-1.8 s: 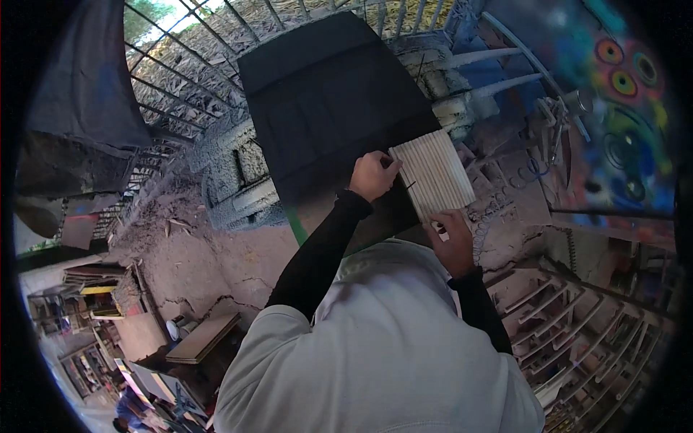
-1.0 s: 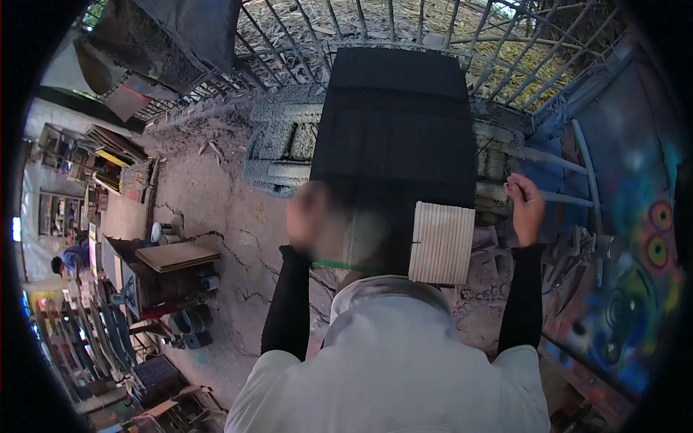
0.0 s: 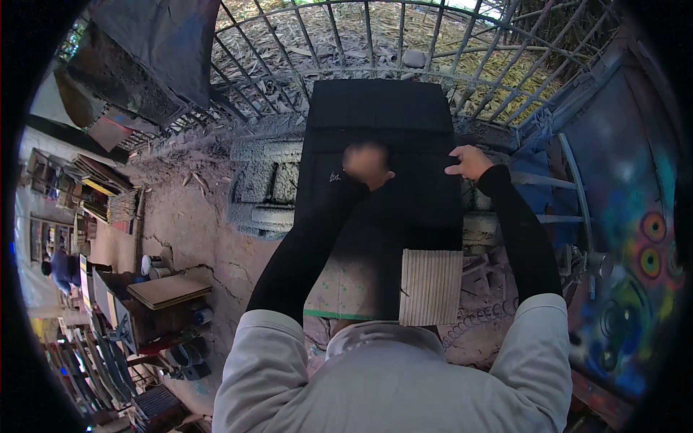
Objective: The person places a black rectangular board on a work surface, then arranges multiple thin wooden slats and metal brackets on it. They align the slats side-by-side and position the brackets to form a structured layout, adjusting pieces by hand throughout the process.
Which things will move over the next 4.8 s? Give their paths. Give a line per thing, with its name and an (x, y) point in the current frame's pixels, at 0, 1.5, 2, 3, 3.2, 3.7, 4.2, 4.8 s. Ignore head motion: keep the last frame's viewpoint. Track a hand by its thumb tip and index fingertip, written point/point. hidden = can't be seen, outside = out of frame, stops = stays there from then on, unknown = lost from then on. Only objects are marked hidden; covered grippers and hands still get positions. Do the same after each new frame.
left hand: (391, 175)/(379, 151) (383, 202)/(389, 147) (381, 201)/(386, 152) (383, 198)/(387, 148) (383, 197)/(389, 148) (385, 187)/(386, 145) (385, 177)/(373, 148) (388, 178)/(389, 147)

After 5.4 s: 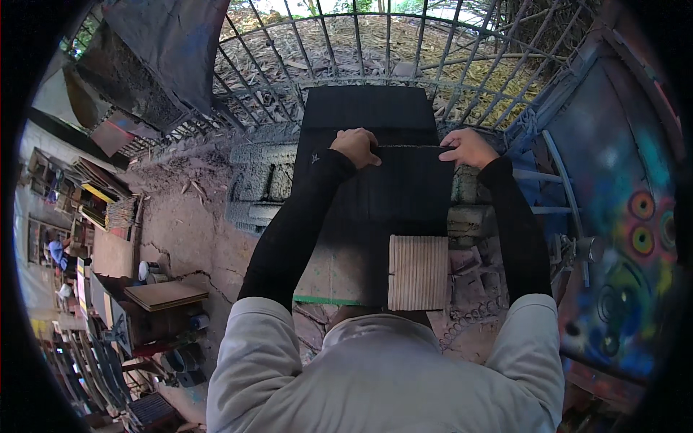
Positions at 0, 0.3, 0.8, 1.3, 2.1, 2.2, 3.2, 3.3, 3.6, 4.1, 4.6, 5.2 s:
batch of black-painted wooden slats: (410, 181) (410, 182) (410, 187) (414, 196) (413, 212) (413, 212) (396, 180) stops
left hand: (378, 163)/(373, 148) (378, 168)/(374, 150) (379, 172)/(373, 155) (380, 194)/(371, 173) (381, 220)/(369, 201) (382, 217)/(367, 199) (352, 196)/(351, 187) (351, 194)/(349, 186) (342, 198)/(341, 191) (329, 210)/(328, 200) (349, 218)/(342, 218) (365, 198)/(352, 202)
right hand: (442, 158)/(442, 148) (446, 163)/(449, 150) (452, 171)/(453, 154) (457, 193)/(461, 175) (460, 217)/(466, 198) (462, 216)/(467, 199) (470, 195)/(461, 183) (469, 197)/(459, 186) (474, 201)/(461, 191) (484, 206)/(465, 198) (486, 245)/(484, 249) (493, 243)/(488, 246)

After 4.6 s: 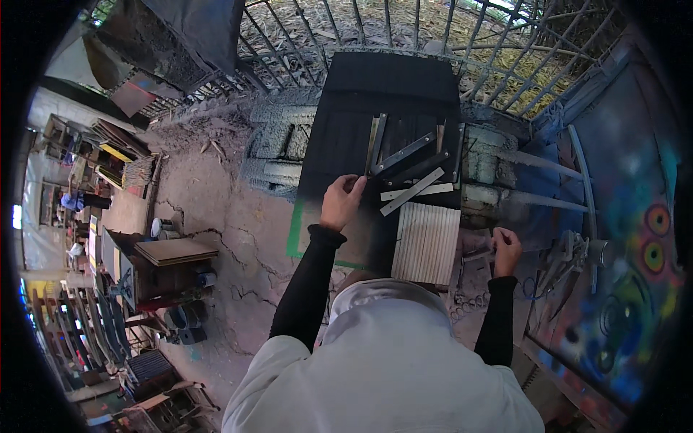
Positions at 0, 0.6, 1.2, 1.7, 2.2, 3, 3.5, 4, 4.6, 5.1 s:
small bundle of black slats: (404, 154) (404, 154) (409, 153) (411, 150) (350, 189) (327, 211) stops
thicker bundle of black slats: (419, 169) (419, 169) (419, 169) (419, 169) (419, 169) (419, 169) (419, 169) (419, 172) (419, 182) (418, 192)
left hand: (363, 180)/(356, 180) (381, 162)/(368, 165) (386, 166)/(380, 167) (398, 165)/(387, 160) (334, 225)/(347, 220) (312, 259)/(319, 266) (322, 239)/(321, 229) (392, 195)/(385, 182) (391, 204)/(385, 194) (388, 219)/(382, 208)
right hand: (499, 228)/(496, 232) (506, 226)/(500, 229) (501, 228)/(496, 231) (506, 228)/(501, 230) (511, 227)/(510, 228) (324, 233)/(348, 205) (403, 188)/(410, 186) (453, 165)/(455, 154) (452, 168)/(454, 156) (449, 175)/(451, 165)

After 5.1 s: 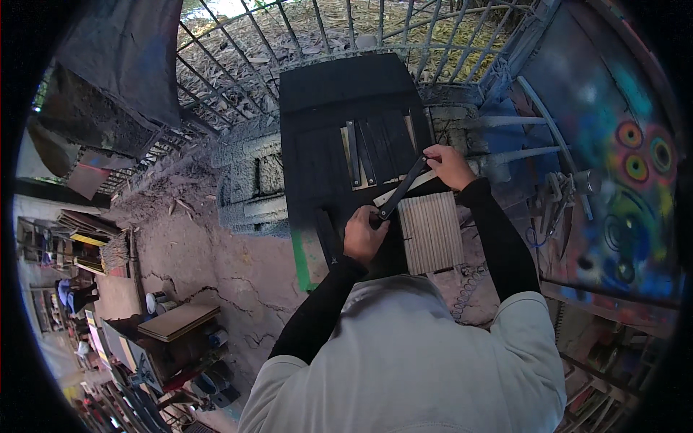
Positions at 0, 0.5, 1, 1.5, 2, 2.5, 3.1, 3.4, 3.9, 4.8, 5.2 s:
thicker bundle of black slats: (404, 187) (406, 189) (405, 187) (396, 182) (397, 219) (384, 239) stops
left hand: (386, 223)/(376, 214) (381, 210)/(372, 199) (381, 203)/(373, 200) (366, 216)/(362, 209) (360, 243)/(370, 243) (373, 270)/(387, 267) (379, 278)/(393, 274) (379, 279)/(393, 276) (371, 319)/(377, 318) (362, 168)/(355, 160) (360, 171)/(353, 167)
right hand: (428, 161)/(426, 151) (441, 170)/(441, 163) (443, 168)/(442, 163) (430, 149)/(427, 142) (402, 172)/(404, 175) (389, 193)/(388, 197) (386, 199)/(385, 199) (394, 198)/(389, 193) (468, 177)/(456, 172) (366, 124)/(361, 116) (356, 125)/(348, 123)

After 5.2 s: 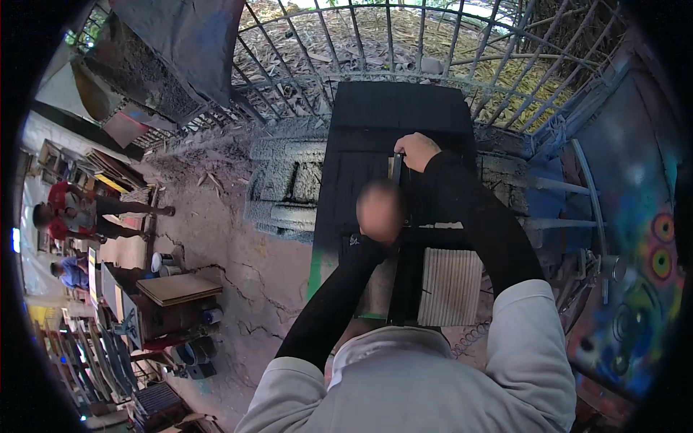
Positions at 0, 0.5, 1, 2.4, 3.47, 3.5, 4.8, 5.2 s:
batch of black-painted wooden slats: (421, 192) (421, 193) (423, 194) (434, 194) (441, 189) (441, 188) (443, 190) (449, 151)
left hand: (399, 206)/(393, 200) (389, 210)/(390, 198) (405, 225)/(405, 210) (400, 221)/(400, 213) (423, 213)/(413, 191) (423, 210)/(413, 189) (421, 181)/(409, 171) (430, 150)/(413, 137)
right hand: (406, 156)/(398, 152) (394, 152)/(390, 149) (406, 157)/(407, 151) (403, 155)/(398, 146) (454, 136)/(455, 136) (462, 134)/(463, 135) (468, 165)/(469, 168) (484, 125)/(483, 140)

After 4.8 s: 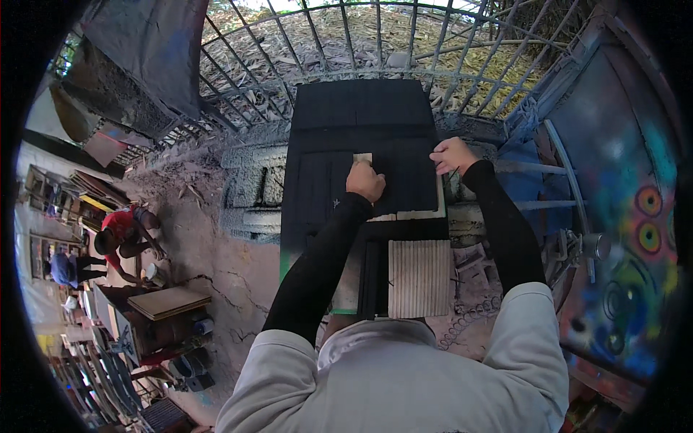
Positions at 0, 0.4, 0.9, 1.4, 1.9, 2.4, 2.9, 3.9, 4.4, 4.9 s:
batch of black-painted wooden slats: (406, 182) (405, 142) (413, 135) (413, 185) (406, 186) (406, 180) (410, 180) (408, 187) stops
left hand: (382, 175)/(370, 166) (385, 144)/(368, 133) (392, 133)/(372, 128) (405, 172)/(394, 159) (383, 206)/(378, 199) (435, 202)/(425, 184) (435, 196)/(417, 178) (400, 194)/(386, 176) (400, 200)/(385, 181) (401, 200)/(387, 181)
right hand: (430, 155)/(433, 158) (439, 113)/(441, 128) (450, 123)/(454, 136) (435, 157)/(435, 159) (473, 179)/(472, 178) (442, 202)/(450, 198) (444, 202)/(452, 203) (427, 218)/(436, 218) (438, 212)/(443, 214) (436, 214)/(444, 206)

